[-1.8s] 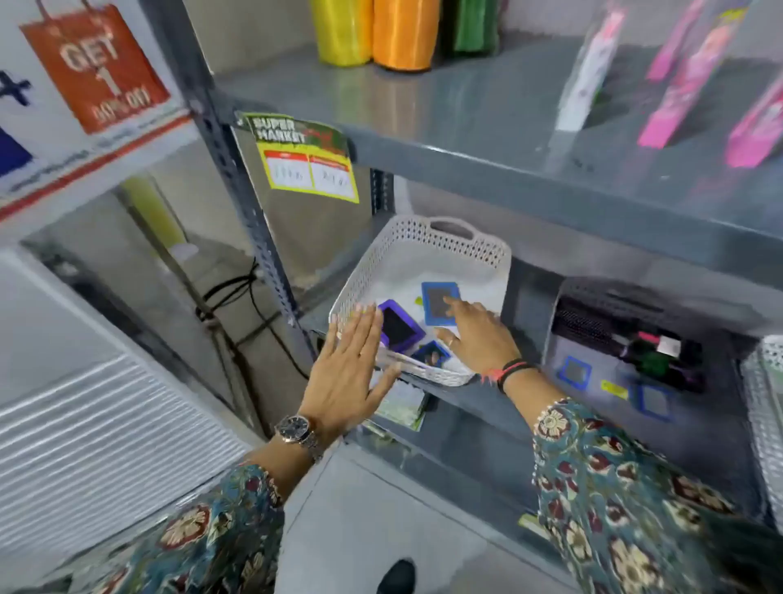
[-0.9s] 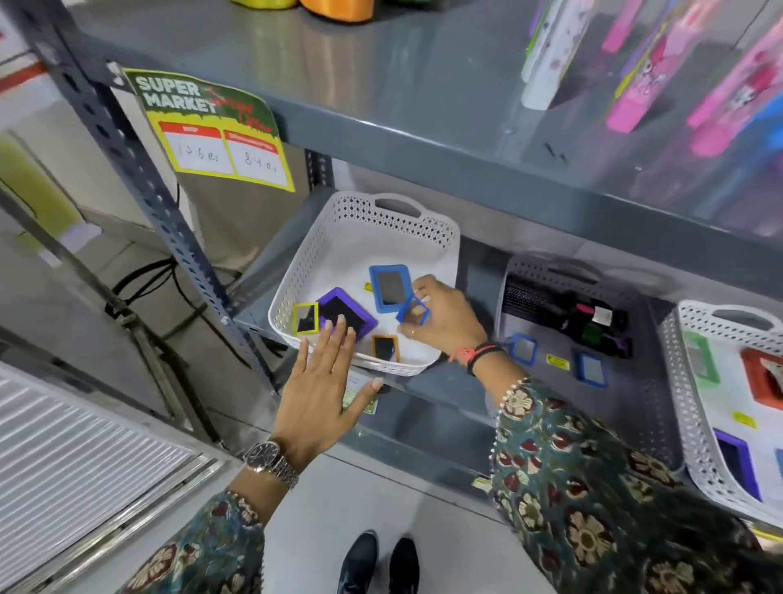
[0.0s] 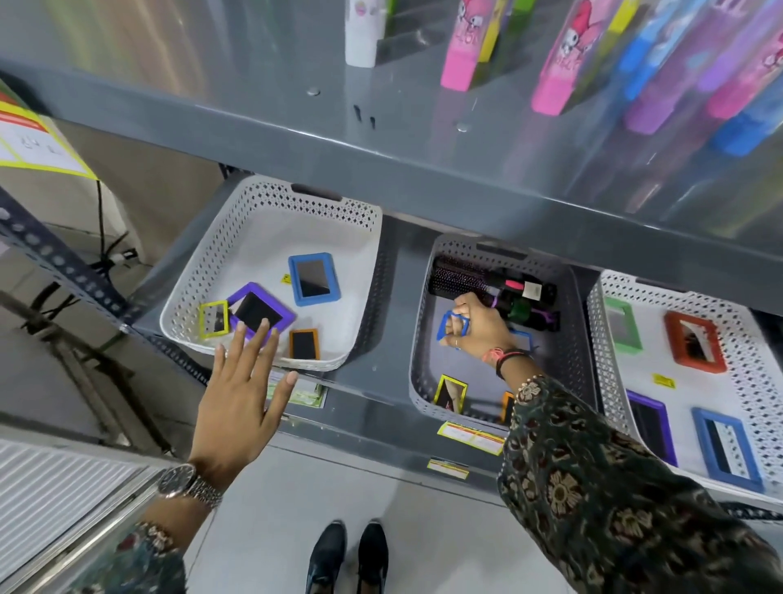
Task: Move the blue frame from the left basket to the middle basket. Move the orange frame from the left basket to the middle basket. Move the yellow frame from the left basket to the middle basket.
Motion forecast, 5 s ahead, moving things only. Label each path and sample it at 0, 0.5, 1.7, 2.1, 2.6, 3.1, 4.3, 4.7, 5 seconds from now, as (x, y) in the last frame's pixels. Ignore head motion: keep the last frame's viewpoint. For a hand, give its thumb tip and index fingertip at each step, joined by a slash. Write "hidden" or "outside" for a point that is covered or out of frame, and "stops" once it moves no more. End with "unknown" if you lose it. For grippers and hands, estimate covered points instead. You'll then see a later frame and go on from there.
small orange frame: (303, 344) (303, 344) (304, 335) (434, 297) (519, 407) stops
small yellow frame: (214, 318) (214, 318) (214, 318) (214, 318) (214, 318) (214, 318) (214, 319) (211, 321) (274, 287)
left hand: (291, 373)/(275, 331) (262, 373)/(242, 330) (269, 379)/(240, 326) (317, 373)/(300, 322) (333, 377)/(314, 329) (287, 371)/(265, 324) (201, 382)/(178, 330) (201, 381)/(180, 328) (217, 376)/(217, 332)
right hand: (444, 344)/(456, 308) (379, 282)/(379, 261) (316, 332)/(300, 313) (448, 310)/(446, 283) (541, 410)/(532, 399) (534, 384)/(531, 384) (211, 320)/(223, 302) (217, 316)/(221, 307) (287, 288)/(291, 278)

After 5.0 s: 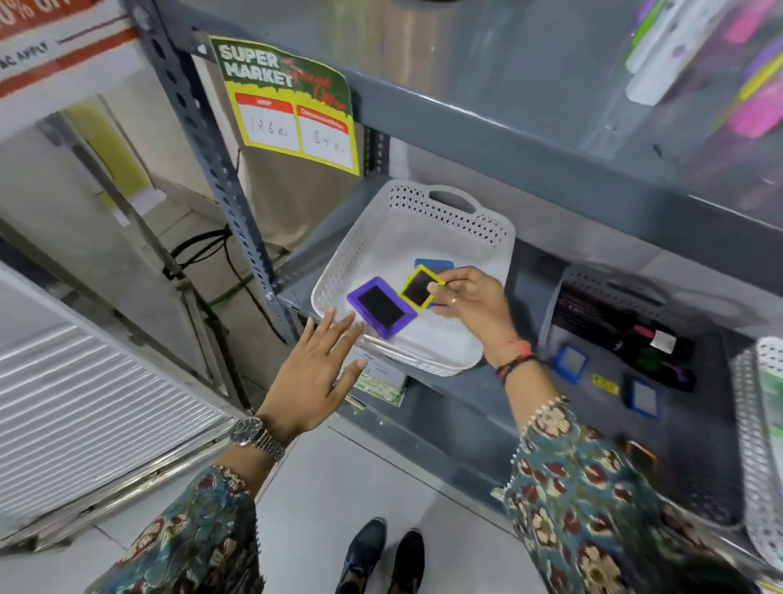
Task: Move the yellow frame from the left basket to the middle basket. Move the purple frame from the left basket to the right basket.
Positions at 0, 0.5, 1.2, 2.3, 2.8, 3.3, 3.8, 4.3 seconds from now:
small yellow frame: (421, 288) (584, 410) (567, 429) stops
purple frame: (382, 306) (382, 306) (382, 306) (377, 304) (442, 279) outside outside outside
left hand: (363, 359)/(362, 318) (429, 369)/(428, 350) (408, 364)/(404, 338) (352, 352)/(347, 314) (409, 367)/(407, 328) (572, 431)/(568, 391) (617, 456)/(586, 421) (606, 453)/(582, 412)
right hand: (432, 290)/(442, 283) (601, 418)/(606, 412) (590, 399)/(591, 398) (374, 327)/(397, 294) (454, 289)/(455, 280) outside outside outside

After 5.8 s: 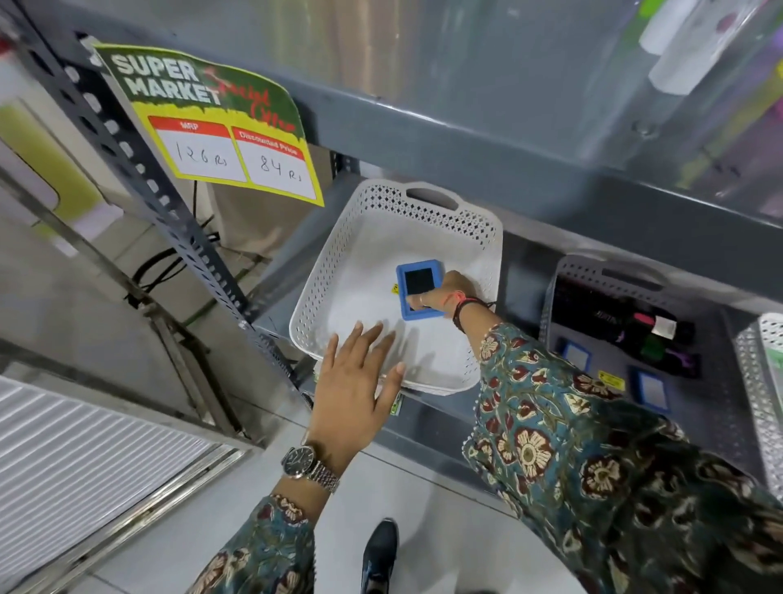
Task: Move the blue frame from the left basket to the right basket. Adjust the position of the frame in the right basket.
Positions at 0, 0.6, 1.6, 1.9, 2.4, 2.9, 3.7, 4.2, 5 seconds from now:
large blue frame: hidden (523, 276) outside outside outside outside outside outside outside
left hand: (400, 363)/(392, 335) (477, 387)/(465, 355) (669, 487)/(632, 440) (666, 484)/(632, 440) outside outside outside outside outside

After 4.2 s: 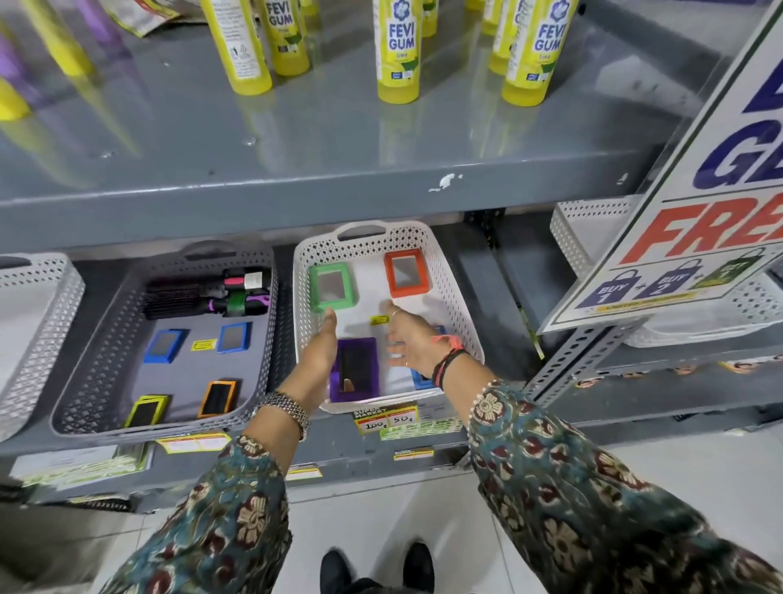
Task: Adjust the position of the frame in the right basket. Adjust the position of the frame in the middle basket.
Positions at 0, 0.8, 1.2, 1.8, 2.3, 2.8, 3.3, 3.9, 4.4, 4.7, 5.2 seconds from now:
left hand: (331, 311)/(352, 329) (318, 305)/(359, 343) (313, 331)/(318, 329) (303, 379)/(309, 360) (265, 355)/(263, 345) (86, 389)/(81, 366) (79, 395)/(89, 361) (182, 354)/(200, 382) (194, 343)/(213, 391) (197, 342)/(216, 391) (99, 329)/(139, 367)
right hand: (384, 300)/(383, 321) (376, 302)/(365, 338) (400, 300)/(401, 296) (477, 348)/(460, 331) (447, 328)/(448, 303) (234, 363)/(236, 329) (262, 368)/(264, 354) (201, 347)/(212, 379) (214, 328)/(250, 358) (218, 321)/(256, 355) (184, 314)/(191, 370)

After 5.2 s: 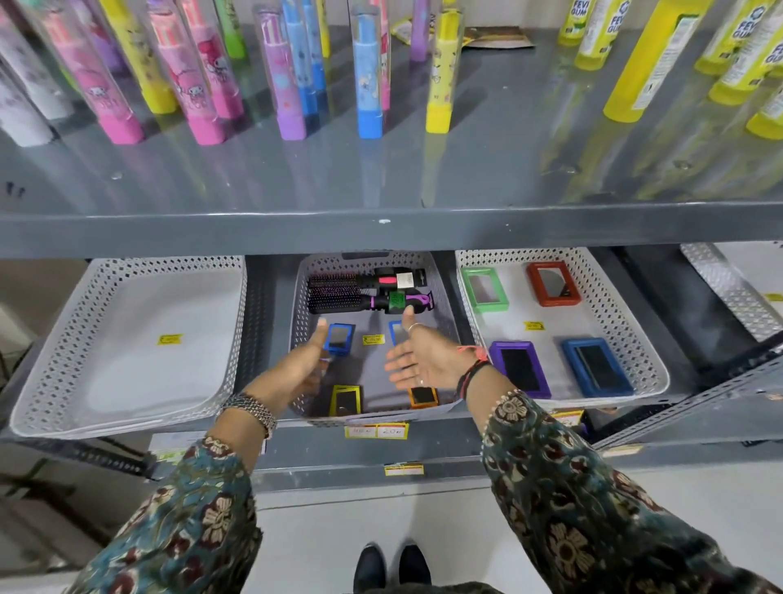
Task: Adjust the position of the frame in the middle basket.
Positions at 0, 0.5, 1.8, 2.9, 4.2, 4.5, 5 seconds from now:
left hand: (324, 317)/(336, 355) (344, 349)/(343, 380) (344, 348)/(338, 370) (321, 317)/(318, 334) (332, 327)/(332, 350) (324, 329)/(324, 348) (323, 323)/(324, 348)
right hand: (403, 309)/(388, 361) (366, 342)/(364, 392) (370, 345)/(363, 386) (376, 313)/(362, 341) (360, 319)/(360, 347) (346, 343)/(348, 373) (343, 346)/(346, 375)

